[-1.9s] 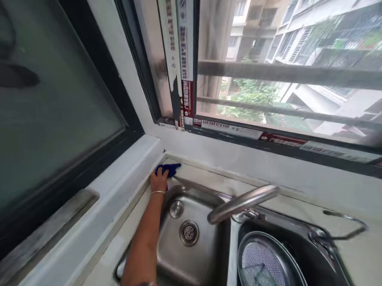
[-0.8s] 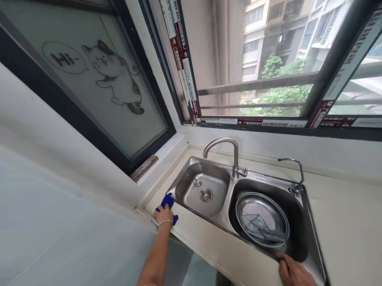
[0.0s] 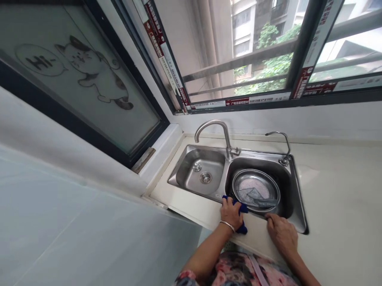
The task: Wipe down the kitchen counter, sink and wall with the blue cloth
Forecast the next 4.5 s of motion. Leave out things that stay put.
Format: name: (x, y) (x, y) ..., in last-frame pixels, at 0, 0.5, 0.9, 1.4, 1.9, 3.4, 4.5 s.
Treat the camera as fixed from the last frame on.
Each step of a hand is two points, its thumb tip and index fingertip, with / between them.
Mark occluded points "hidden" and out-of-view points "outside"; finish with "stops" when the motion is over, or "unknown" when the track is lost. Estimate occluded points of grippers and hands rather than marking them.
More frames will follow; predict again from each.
blue cloth: (238, 214) (193, 204) (203, 202) (218, 196) (228, 164) (297, 214) (287, 177)
left hand: (241, 215)/(240, 207) (192, 205)/(192, 200) (202, 205)/(204, 200) (221, 190)/(223, 189) (227, 160)/(226, 159) (297, 220)/(301, 221) (278, 165)/(275, 167)
right hand: (271, 219)/(266, 217) (271, 216)/(265, 214) (270, 216)/(264, 214) (271, 216)/(266, 214) (273, 217)/(267, 215) (344, 259)/(341, 242) (340, 257)/(339, 242)

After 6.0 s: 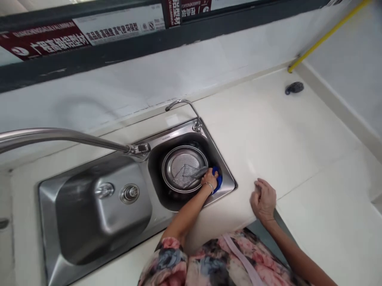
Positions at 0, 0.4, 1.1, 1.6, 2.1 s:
blue cloth: (216, 178) (176, 214) (162, 161) (167, 120) (201, 107)
left hand: (216, 173)/(213, 172) (185, 204)/(184, 198) (154, 151)/(151, 149) (169, 118)/(165, 116) (202, 105)/(201, 107)

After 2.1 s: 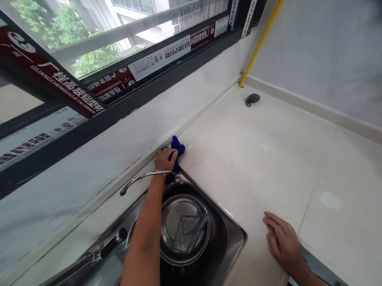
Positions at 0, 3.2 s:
left hand: (176, 151)/(177, 151) outside
right hand: (272, 232)/(264, 221) (180, 169)/(168, 163)

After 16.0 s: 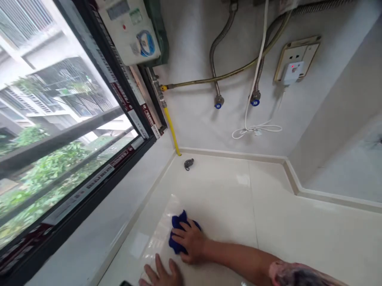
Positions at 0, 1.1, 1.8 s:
blue cloth: (181, 232) (166, 191) (176, 237)
left hand: (166, 258)/(155, 257) (171, 275)/(160, 265) (167, 271)/(158, 263)
right hand: (179, 260)/(170, 239) (154, 202)/(158, 189) (184, 259)/(169, 248)

